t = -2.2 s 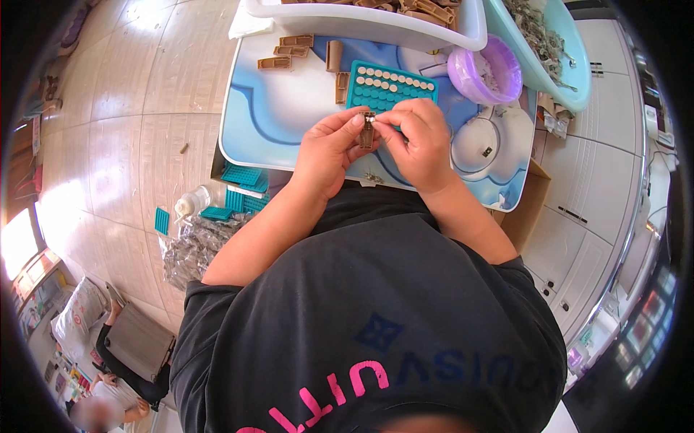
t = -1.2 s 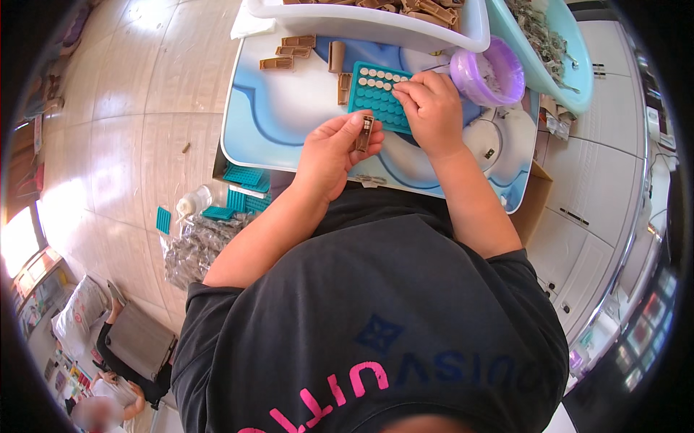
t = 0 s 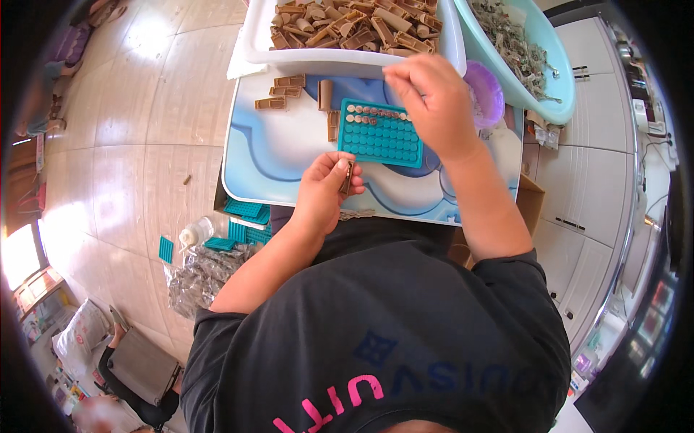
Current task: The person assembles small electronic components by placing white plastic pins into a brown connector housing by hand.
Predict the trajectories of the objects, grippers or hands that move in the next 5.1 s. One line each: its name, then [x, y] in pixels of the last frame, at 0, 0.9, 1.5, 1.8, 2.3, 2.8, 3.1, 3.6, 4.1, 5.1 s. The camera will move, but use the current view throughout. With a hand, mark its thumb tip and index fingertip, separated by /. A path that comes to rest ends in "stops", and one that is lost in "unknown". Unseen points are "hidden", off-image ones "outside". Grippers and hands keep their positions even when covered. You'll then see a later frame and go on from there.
brown plastic housing: [346, 178] [352, 167] [357, 167] [355, 164] [355, 166] [363, 175] [364, 178] [366, 179] [367, 178] [387, 177]
brown plastic cover: hidden hidden [392, 178] [370, 213] [376, 212] [375, 171] [372, 168] [379, 175] [374, 178] [388, 175]
left hand: [344, 159]/[352, 156] [345, 146]/[354, 147] [350, 146]/[358, 145] [345, 144]/[353, 138] [343, 145]/[354, 140] [350, 147]/[377, 149] [351, 149]/[380, 149] [354, 151]/[381, 151] [352, 148]/[381, 149] [387, 189]/[377, 160]
right hand: [391, 78]/[394, 74] [378, 133]/[379, 121] [381, 195]/[389, 171] [367, 233]/[355, 206] [374, 231]/[366, 201] [373, 192]/[382, 159] [377, 191]/[384, 152] [375, 199]/[381, 152] [369, 203]/[376, 158] [400, 179]/[395, 157]

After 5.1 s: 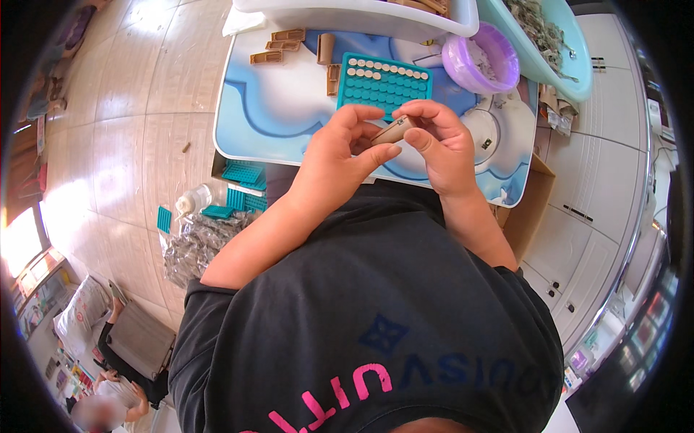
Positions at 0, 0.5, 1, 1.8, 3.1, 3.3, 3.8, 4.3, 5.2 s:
small clear plastic tab: hidden hidden hidden hidden [488, 45] [498, 48] [399, 125] stops
left hand: [389, 146]/[379, 115] [381, 134]/[378, 129] [378, 126]/[395, 122] unknown
right hand: [404, 134]/[400, 112] [404, 125]/[399, 116] [472, 72]/[471, 64] [489, 50]/[486, 49] [489, 49]/[488, 45] [493, 51]/[492, 48] [410, 129]/[411, 127] stops

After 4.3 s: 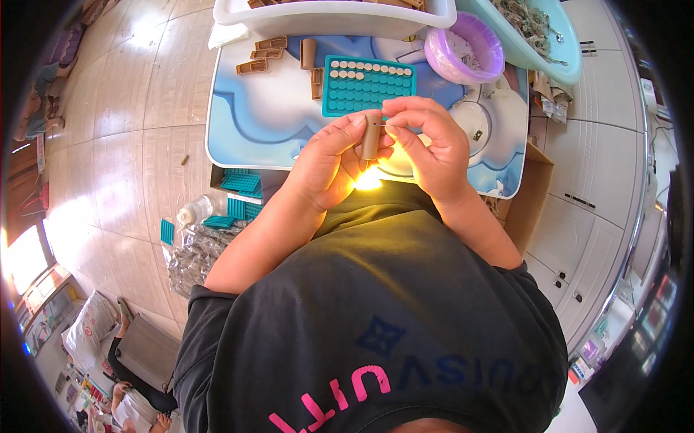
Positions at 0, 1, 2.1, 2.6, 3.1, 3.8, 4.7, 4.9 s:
brown plastic housing: [371, 139] [375, 141] [375, 143] [373, 125] [387, 137] [539, 175] hidden hidden
brown plastic cover: [372, 139] [376, 141] [375, 143] [374, 126] [387, 135] [539, 175] hidden hidden
brown plastic housing: [317, 83] [317, 83] [317, 83] [317, 83] [317, 83] [317, 83] [314, 114] [333, 122]
LED wire with small switch: [477, 135] [477, 135] [477, 135] [477, 135] [477, 135] [477, 135] [498, 133] [478, 144]
left hand: [357, 117]/[383, 115] [363, 115]/[380, 119] [363, 119]/[375, 120] [365, 115]/[370, 105] [369, 134]/[377, 118] [295, 78]/[286, 75] [308, 106]/[328, 88] [358, 110]/[375, 111]
right hand: [394, 128]/[394, 125] [391, 126]/[395, 122] [383, 122]/[390, 122] [397, 126]/[405, 112] [386, 153]/[398, 133] [537, 178]/[535, 179] [488, 135]/[498, 128] [472, 148]/[483, 134]

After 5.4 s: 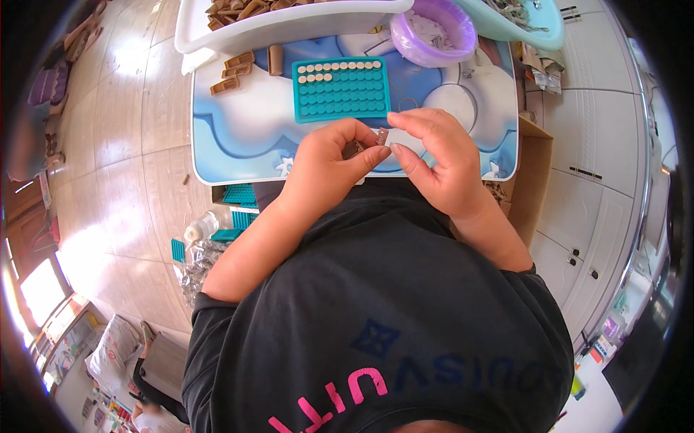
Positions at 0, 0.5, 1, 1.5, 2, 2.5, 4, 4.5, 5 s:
brown plastic housing: [358, 145] [358, 143] [334, 136] [354, 142] [351, 143] [335, 128] [326, 139] [321, 134] [320, 132]
LED wire with small switch: [383, 137] [376, 135] [386, 125] [352, 130] [351, 132] [333, 121] [324, 128] [317, 123] [314, 121]
silver button cell: [376, 64] [376, 64] [376, 64] [376, 64] [376, 64] [376, 64] [376, 65] [349, 93] [323, 122]
left hand: [383, 152]/[375, 147] [378, 149]/[370, 146] [323, 99]/[349, 101] [329, 109]/[369, 107] [344, 122]/[360, 110] [325, 110]/[332, 99] [318, 122]/[331, 115] [310, 120]/[325, 115] [311, 120]/[323, 113]
right hand: [399, 144]/[398, 124] [390, 141]/[393, 132] [402, 123]/[406, 115] [366, 128]/[367, 121] [368, 125]/[373, 116] [350, 155]/[363, 141] [380, 71]/[380, 64] [350, 101]/[356, 96] [334, 104]/[337, 97]

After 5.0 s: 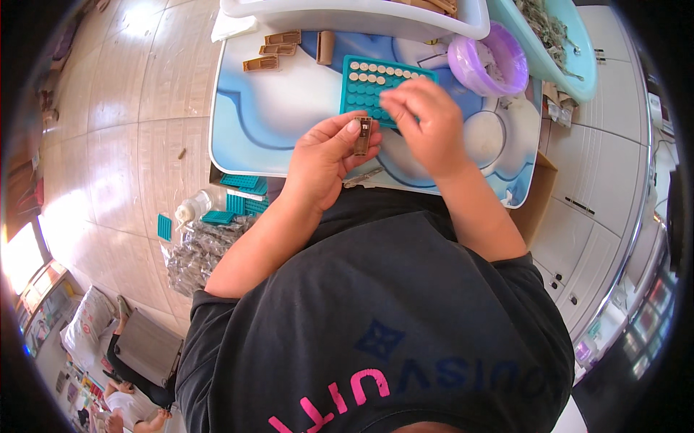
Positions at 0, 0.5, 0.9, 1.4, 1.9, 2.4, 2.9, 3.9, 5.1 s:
brown plastic housing: [362, 135] [361, 135] [360, 135] [360, 135] [358, 136] [339, 135] [344, 138] [349, 138] [354, 137]
silver button cell: [381, 80] [370, 112] [363, 123] hidden hidden hidden hidden hidden hidden
silver button cell: [372, 78] [372, 78] [372, 78] [370, 101] [359, 120] hidden hidden hidden hidden
brown plastic shell: hidden hidden hidden hidden hidden hidden outside [454, 125] outside
left hand: [353, 121]/[364, 114] [352, 120]/[364, 114] [351, 119]/[363, 114] [350, 119]/[364, 115] [350, 118]/[365, 114] [334, 115]/[350, 113] [339, 117]/[354, 113] [343, 116]/[358, 113] [347, 116]/[362, 114]
right hand: [384, 110]/[389, 104] [379, 116]/[386, 109] [376, 117]/[379, 110] [380, 101]/[385, 98] [366, 123]/[371, 120] [369, 105]/[367, 96] outside [462, 98]/[463, 107] outside

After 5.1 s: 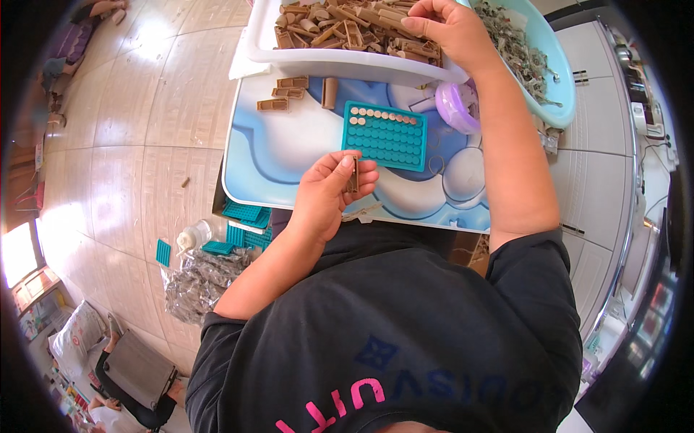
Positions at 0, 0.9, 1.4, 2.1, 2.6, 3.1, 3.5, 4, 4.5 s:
brown plastic housing: [352, 175] [345, 172] [346, 172] [346, 172] [348, 171] [350, 172] [351, 176] [364, 185] [381, 192]
brown plastic cover: hidden hidden hidden hidden hidden hidden [434, 15] [470, 130] [466, 185]
right hand: [405, 19]/[409, 23] outside [402, 9]/[400, 5] outside outside [416, 24]/[414, 18] outside/[436, 5] [483, 111]/[477, 106] [469, 182]/[479, 169]

